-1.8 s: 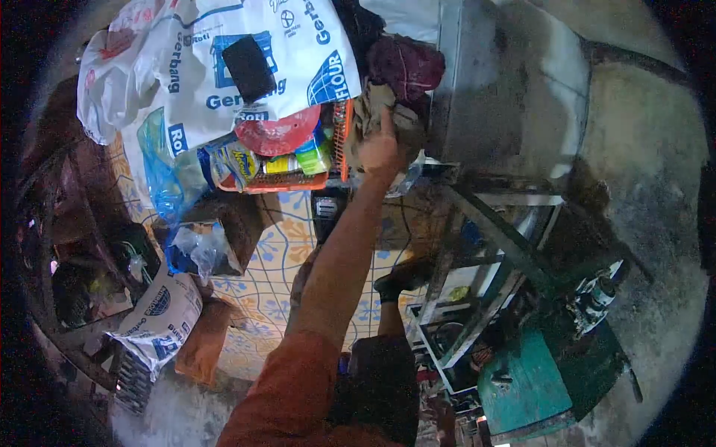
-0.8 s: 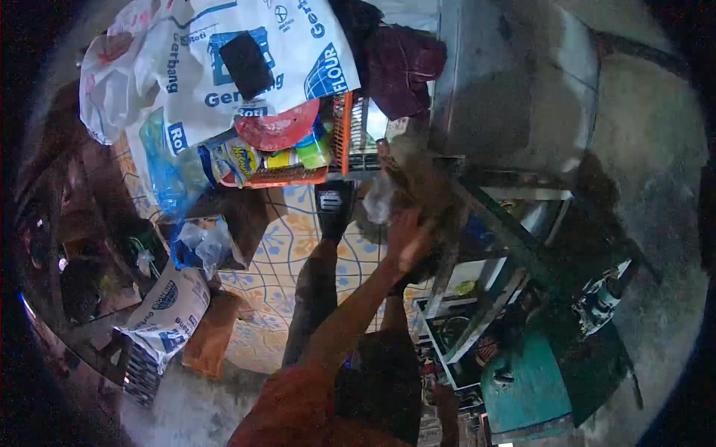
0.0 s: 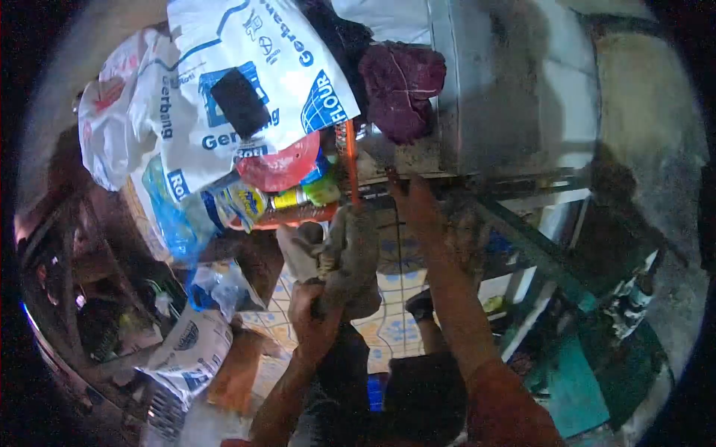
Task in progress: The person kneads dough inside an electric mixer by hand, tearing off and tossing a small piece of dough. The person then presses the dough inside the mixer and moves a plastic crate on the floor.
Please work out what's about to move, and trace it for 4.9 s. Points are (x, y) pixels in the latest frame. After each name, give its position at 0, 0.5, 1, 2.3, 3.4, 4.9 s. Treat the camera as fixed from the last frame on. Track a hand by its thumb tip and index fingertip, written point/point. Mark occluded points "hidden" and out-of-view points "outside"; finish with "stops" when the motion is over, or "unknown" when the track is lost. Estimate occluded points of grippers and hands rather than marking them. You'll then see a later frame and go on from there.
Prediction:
brown cloth rag: (336, 255) (400, 142) (409, 160) stops
metal scraper with wooden handle: (386, 162) (456, 247) outside (601, 432) hidden (597, 390)
left hand: (334, 296)/(323, 285) (369, 160)/(342, 125) (567, 403)/(570, 384) (633, 421)/(634, 405) (629, 416)/(638, 402) (628, 412)/(639, 400)
right hand: (393, 186)/(407, 173) (451, 260)/(463, 240) outside (603, 413)/(608, 406) (630, 409)/(634, 400) (586, 386)/(592, 381)

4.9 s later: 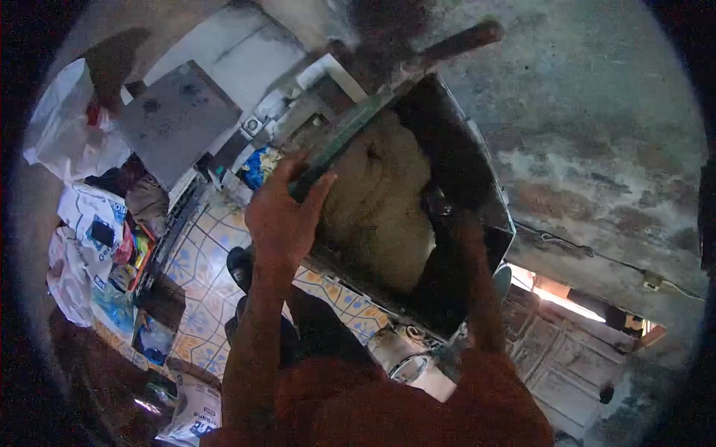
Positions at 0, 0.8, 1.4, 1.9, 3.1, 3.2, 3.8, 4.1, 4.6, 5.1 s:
metal scraper with wooden handle: (441, 206) (458, 219) (476, 214) (463, 219) (435, 181) (459, 192) (466, 210) (469, 216) (466, 224) (489, 253)
left hand: (324, 177)/(300, 152) (329, 175)/(307, 153) (327, 173)/(302, 152) (331, 176)/(306, 158) (327, 178)/(307, 166) (329, 175)/(310, 157) (330, 173)/(310, 158) (327, 174)/(308, 158) (332, 174)/(311, 160) (336, 171)/(320, 158)
right hand: (456, 214)/(460, 203) (478, 234)/(477, 236) (489, 226)/(489, 214) (490, 231)/(492, 226) (444, 180)/(447, 177) (457, 169)/(459, 164) (445, 184)/(449, 171) (496, 223)/(496, 218) (474, 231)/(475, 227) (495, 274)/(500, 262)

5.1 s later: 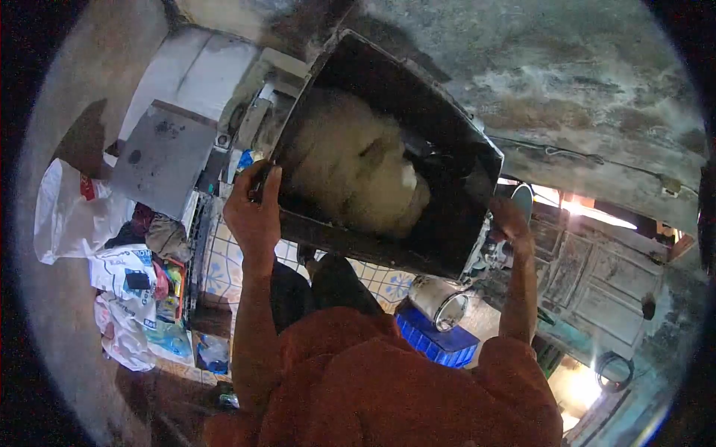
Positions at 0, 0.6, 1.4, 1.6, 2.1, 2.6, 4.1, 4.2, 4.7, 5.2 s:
metal scraper with wooden handle: (477, 184) (492, 170) (470, 160) (451, 161) (492, 219) (490, 243) (171, 245) (163, 240) stops
left hand: (276, 166)/(263, 160) (276, 171)/(261, 163) (275, 168)/(262, 162) (275, 167)/(262, 159) (277, 168)/(259, 161) (278, 168)/(262, 162) (254, 371)/(259, 368) (269, 374)/(270, 370) (251, 365)/(256, 364) (187, 303)/(185, 297)
right hand: (488, 205)/(490, 191) (493, 188)/(496, 180) (480, 182)/(478, 175) (461, 186)/(461, 174) (506, 247)/(498, 225) (507, 271)/(499, 280) (163, 262)/(163, 251) (160, 259)/(160, 248) (171, 251)/(171, 242) (275, 282)/(276, 278)

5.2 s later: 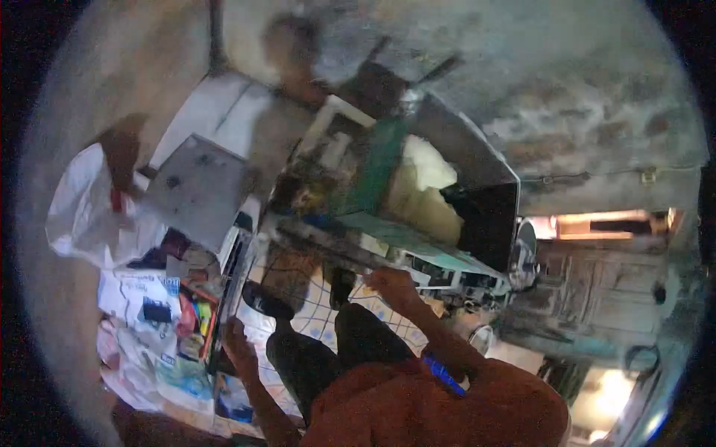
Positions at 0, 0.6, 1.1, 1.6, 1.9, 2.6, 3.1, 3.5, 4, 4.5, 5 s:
large mass of dough: (425, 190) (425, 190) (425, 190) (425, 190) (425, 190) (447, 186) (450, 189) (445, 181) (445, 188) (444, 186) (446, 180)
left hand: (242, 323)/(239, 318) (402, 168)/(370, 170) (407, 162)/(376, 170) (409, 164)/(383, 165) (397, 160)/(372, 163) (409, 164)/(388, 163) (396, 168)/(380, 166) (395, 171)/(382, 165) (389, 176)/(372, 168) (386, 176)/(374, 168) (392, 173)/(377, 166)
right hand: (371, 278)/(370, 276) (512, 244)/(511, 240) (507, 244)/(502, 242) (511, 244)/(504, 244) (511, 243)/(504, 243) (479, 222)/(497, 201) (486, 221)/(485, 215) (444, 219)/(440, 201) (484, 227)/(482, 224) (451, 214)/(451, 192) (477, 214)/(478, 209)

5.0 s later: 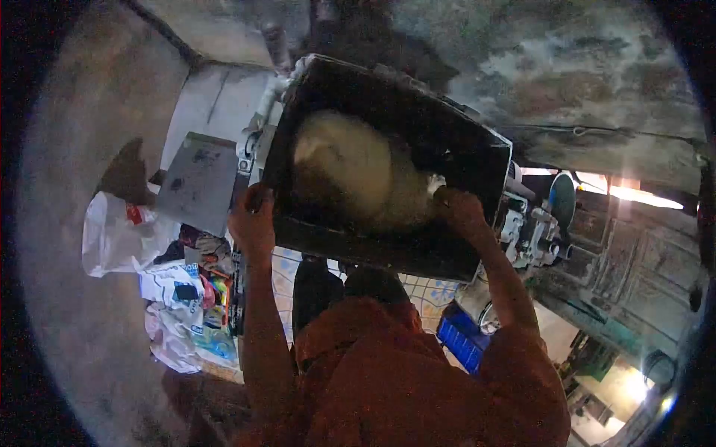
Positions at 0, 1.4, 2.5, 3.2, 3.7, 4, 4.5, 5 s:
right hand: (433, 202)/(440, 193) (399, 192)/(399, 169) (438, 213)/(441, 207) (422, 215)/(422, 196) (381, 214)/(371, 195) (426, 201)/(428, 192) (385, 215)/(370, 204) (431, 174)/(423, 162)

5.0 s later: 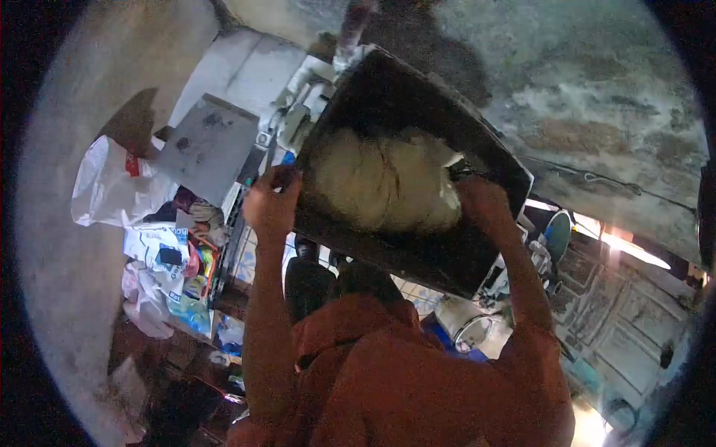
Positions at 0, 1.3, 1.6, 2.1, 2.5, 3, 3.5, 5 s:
large mass of dough: (383, 181) (392, 178) (388, 193) (406, 198) (406, 198) (406, 198) (406, 198) (421, 221)
small piece of dough: hidden hidden hidden (514, 237) (534, 262) (449, 304) (487, 304) (473, 317)
left hand: (298, 173)/(285, 166) (298, 171)/(284, 165) (299, 172)/(286, 168) (300, 173)/(285, 167) (305, 173)/(281, 156) (443, 323)/(466, 264) (443, 315)/(462, 294) (421, 277)/(410, 215)
right hand: (459, 192)/(454, 179) (386, 215)/(378, 203) (434, 203)/(432, 180) (515, 226)/(522, 215) (560, 291)/(552, 240) (491, 339)/(471, 264) (494, 336)/(514, 312) (492, 318)/(519, 300)

